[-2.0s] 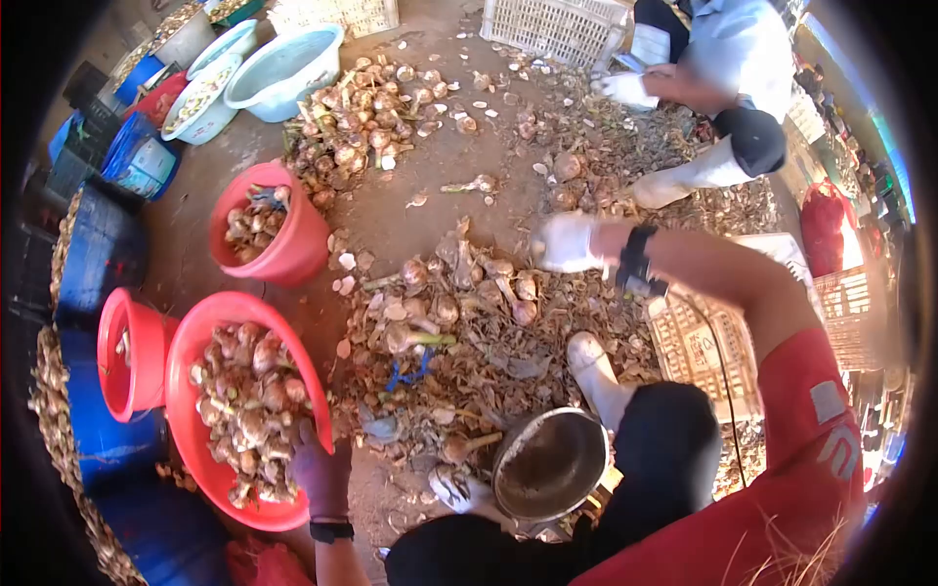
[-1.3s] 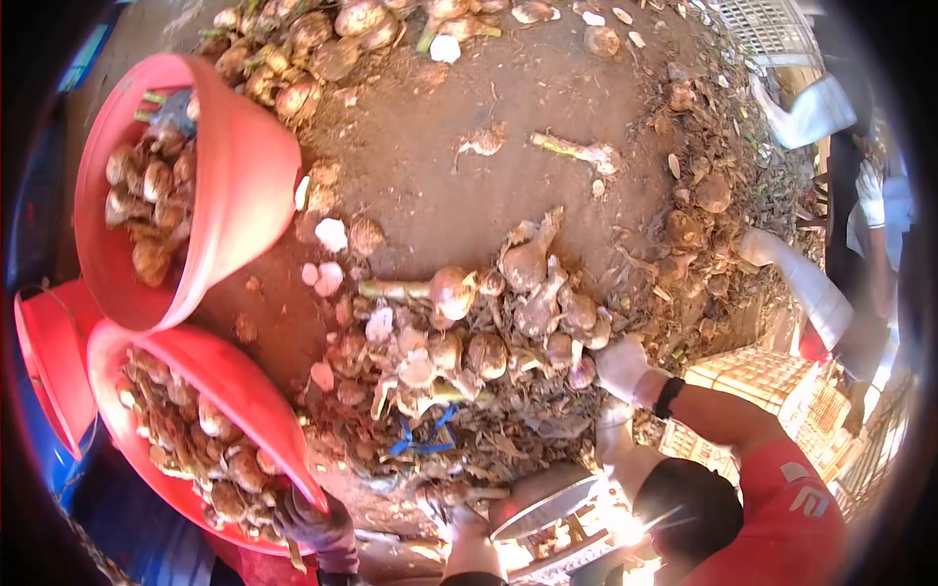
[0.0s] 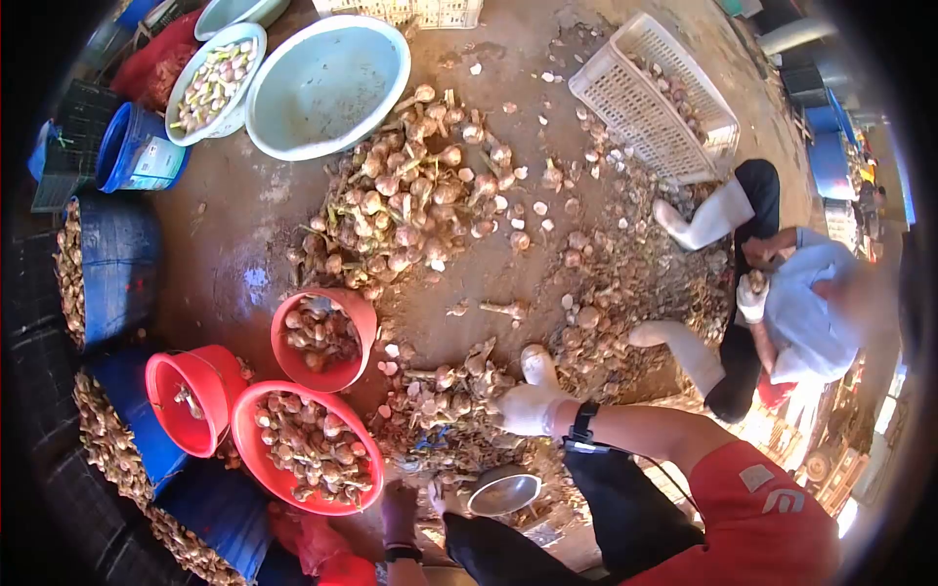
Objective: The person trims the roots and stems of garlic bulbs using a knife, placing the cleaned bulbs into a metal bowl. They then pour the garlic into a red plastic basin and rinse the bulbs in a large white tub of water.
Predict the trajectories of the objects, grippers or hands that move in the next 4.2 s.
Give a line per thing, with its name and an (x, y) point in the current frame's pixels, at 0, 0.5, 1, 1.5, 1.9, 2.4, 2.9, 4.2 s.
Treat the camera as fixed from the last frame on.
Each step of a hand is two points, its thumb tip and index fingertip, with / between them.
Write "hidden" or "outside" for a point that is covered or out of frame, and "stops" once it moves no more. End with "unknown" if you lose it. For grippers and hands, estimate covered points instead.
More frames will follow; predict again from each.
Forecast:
heap of unpeeled garlic bulbs: (403, 190) (403, 190) (403, 190) (394, 217) (410, 233) (488, 262) (496, 277) (513, 264)
left hand: (413, 492)/(401, 481) (348, 324)/(336, 315) (305, 210)/(298, 210) (347, 188)/(339, 183) (372, 204)/(368, 202) (467, 252)/(453, 247) (379, 229)/(365, 219) (445, 295)/(440, 277)
right hand: (503, 422)/(505, 411) (457, 310)/(466, 304) (411, 151)/(407, 138) (359, 156)/(364, 148) (380, 180)/(389, 168) (472, 222)/(476, 209) (493, 215)/(502, 213) (454, 286)/(459, 282)

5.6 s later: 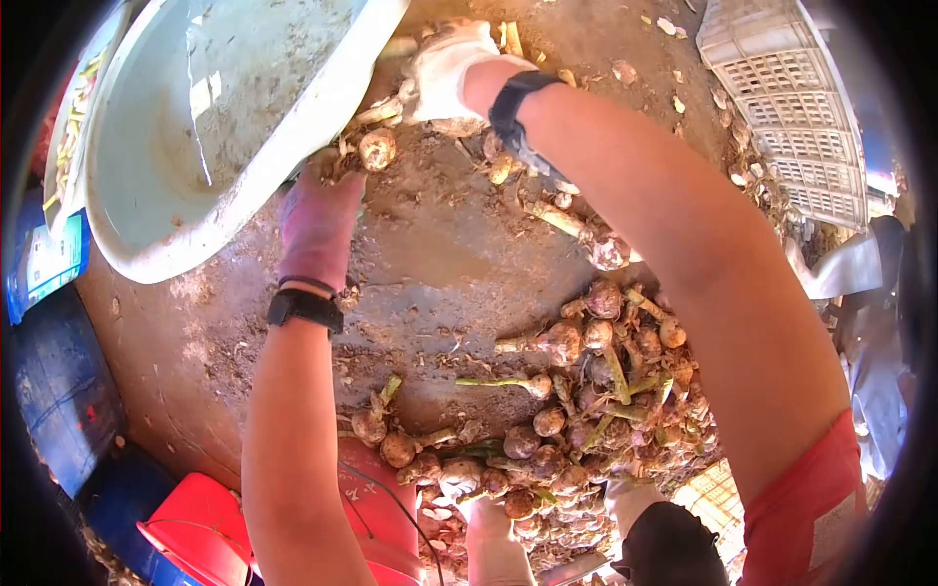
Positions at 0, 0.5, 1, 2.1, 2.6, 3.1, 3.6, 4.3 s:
large pale blue water basin: (227, 125) (227, 125) (225, 118) (203, 87) (208, 49) (229, 31) (238, 66) (244, 58)
left hand: (359, 178)/(331, 158) (339, 177)/(336, 162) (144, 255)/(166, 239) (173, 240)/(185, 257) (170, 254)/(177, 266) (179, 259)/(208, 255) (165, 240)/(206, 249) (148, 238)/(190, 256)
right hand: (420, 106)/(423, 68) (492, 183)/(513, 158) (363, 193)/(333, 170) (330, 58)/(372, 91) (341, 63)/(385, 112) (349, 67)/(408, 112) (374, 202)/(381, 220) (333, 212)/(359, 237)

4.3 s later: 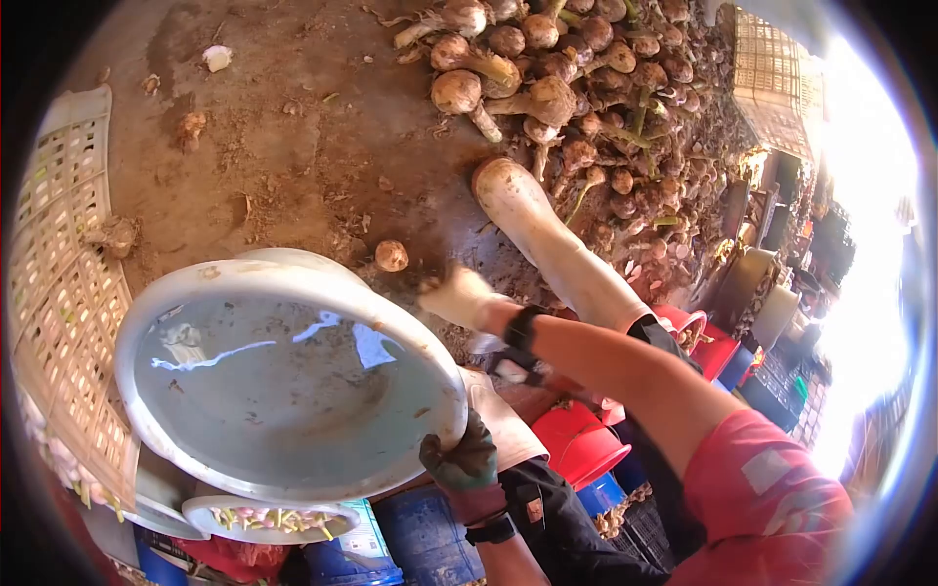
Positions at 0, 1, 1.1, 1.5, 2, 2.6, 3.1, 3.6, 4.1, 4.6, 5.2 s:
large pale blue water basin: (290, 378) (282, 376) (282, 376) (273, 376) (273, 416) stops
heap of unpeeled garlic bulbs: (564, 81) (560, 34) (547, 13) (617, 111) stops
left hand: (429, 440)/(437, 408) (433, 430)/(432, 399) (436, 429)/(434, 401) (440, 424)/(439, 409) (464, 446)/(464, 428) outside unknown
right hand: (423, 298)/(437, 275) (484, 78)/(457, 55) (420, 73)/(397, 60) (133, 253)/(135, 233) (529, 87)/(500, 53) (786, 371)/(777, 352) (814, 396)/(808, 394) (867, 322)/(860, 314) (903, 340)/(895, 331) (852, 450)/(841, 442) (766, 519)/(755, 512)

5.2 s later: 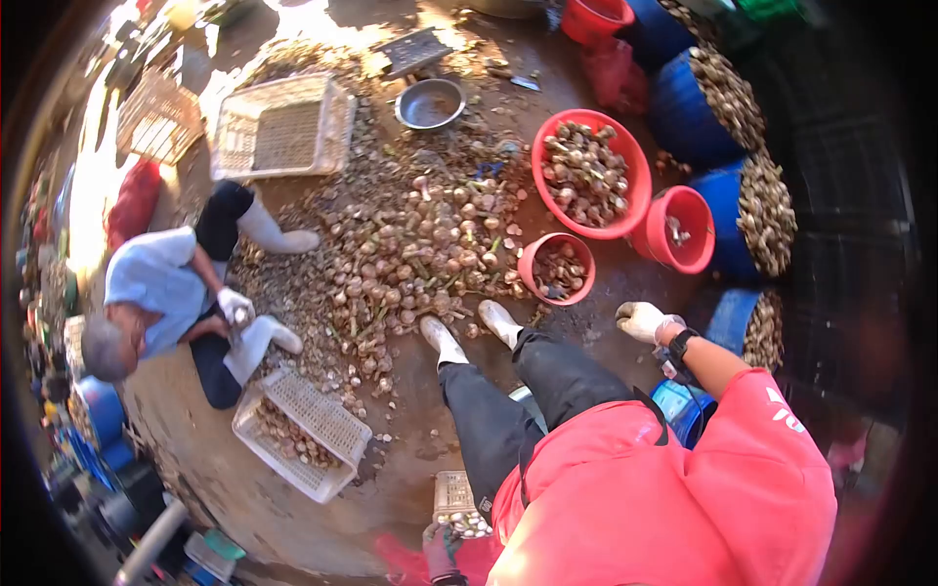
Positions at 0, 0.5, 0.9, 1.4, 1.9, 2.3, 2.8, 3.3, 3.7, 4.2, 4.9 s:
left hand: (443, 526)/(438, 520) (343, 467)/(338, 461) (319, 450)/(316, 441) (369, 386)/(368, 371) (485, 386)/(480, 373) (453, 395)/(444, 386) (414, 356)/(409, 351) (439, 69)/(439, 76) (424, 14)/(420, 19) outside (471, 17)/(466, 7)
right hand: (621, 325)/(618, 321) (601, 362)/(598, 356) (604, 365)/(601, 359) (621, 401)/(617, 399) (691, 341)/(685, 340) (668, 312)/(663, 311) (661, 254)/(657, 255) (618, 48)/(617, 56) outside (548, 13)/(546, 18) (489, 64)/(481, 64)

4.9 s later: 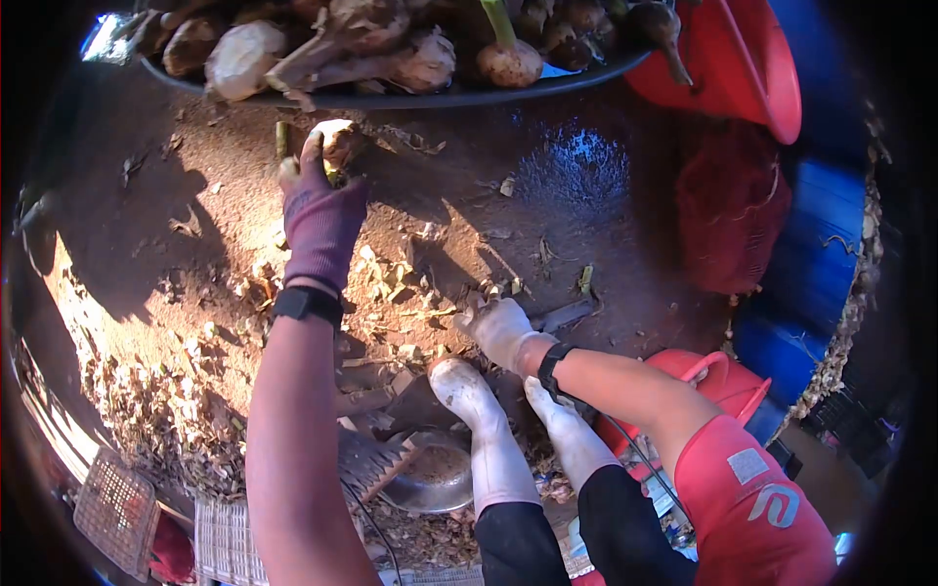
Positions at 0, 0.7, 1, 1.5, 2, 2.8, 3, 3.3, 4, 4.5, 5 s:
small wooden folding stool: (369, 457) (369, 457) (369, 457) (369, 457) (331, 436) (370, 401) (355, 433) (360, 451) (352, 388) stops
wooden-handled knife: (554, 318) (554, 318) (554, 318) (544, 322) (565, 298) (283, 549) outside outside outside (76, 383) (108, 391)
garlic bulb: (334, 144) (611, 5) (621, 34) hidden hidden hidden hidden hidden hidden hidden hidden
brown garlic bulb with dry stem: hidden hidden hidden hidden hidden hidden hidden hidden hidden (204, 414) (197, 458)
left hand: (356, 178)/(312, 133) (600, 73)/outside (573, 26)/outside (366, 449)/(309, 419) (376, 473)/(375, 468) (415, 492)/(413, 464) (408, 581)/(396, 540) outside (433, 584)/(436, 573) (190, 430)/(199, 425) (204, 486)/(199, 473)
right hand: (486, 333)/(462, 320) (596, 40)/outside outside (512, 345)/(515, 323) (571, 345)/(572, 330) outside unknown

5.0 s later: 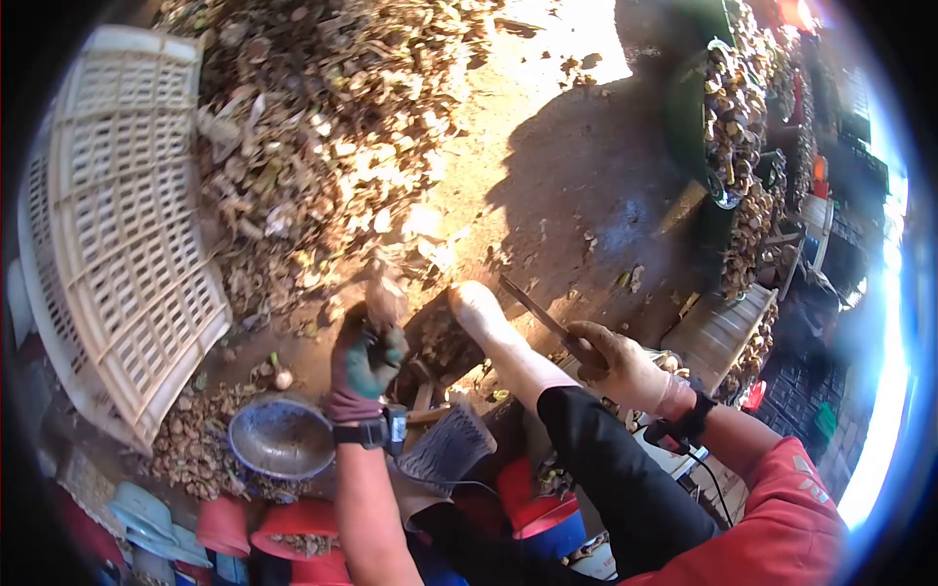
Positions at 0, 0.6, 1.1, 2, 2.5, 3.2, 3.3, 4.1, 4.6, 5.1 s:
metal bowl: (281, 439) (281, 439) (281, 439) (281, 439) (281, 439) (281, 439) (281, 439) (281, 439) (281, 439) (300, 444)
wooden-handled knife: (550, 322) (399, 459) (384, 451) (450, 400) (448, 382) (450, 375) (445, 378) (446, 381) (355, 407) (272, 501)
brown garlic bulb with dry stem: (385, 297) (380, 482) (281, 436) (281, 436) (281, 436) (281, 436) (281, 436) (281, 436) (281, 436) (307, 446)
pair of garlic bulbs: (359, 389) (359, 389) (359, 389) (359, 389) (348, 420) (336, 463) (303, 489) (270, 411) (270, 411) (291, 415)
garlic bulb with green stem: (281, 377) (281, 377) (281, 377) (281, 377) (281, 377) (281, 377) (281, 377) (291, 361) (283, 412) (292, 415)
left hand: (368, 324)/(376, 307) (343, 517)/(347, 495) (354, 444)/(344, 432) (374, 419)/(341, 412) (367, 409)/(350, 403) (337, 474)/(331, 452) (306, 507)/(300, 479) (298, 379)/(285, 370) (289, 473)/(275, 477) (329, 472)/(322, 462)
right hand: (586, 373)/(576, 327) (473, 468)/(451, 433) (451, 462)/(433, 432) (483, 420)/(482, 405) (480, 400)/(481, 384) (482, 396)/(485, 381) (479, 398)/(482, 384) (480, 398)/(481, 383) (401, 415)/(400, 405) (302, 520)/(293, 513)

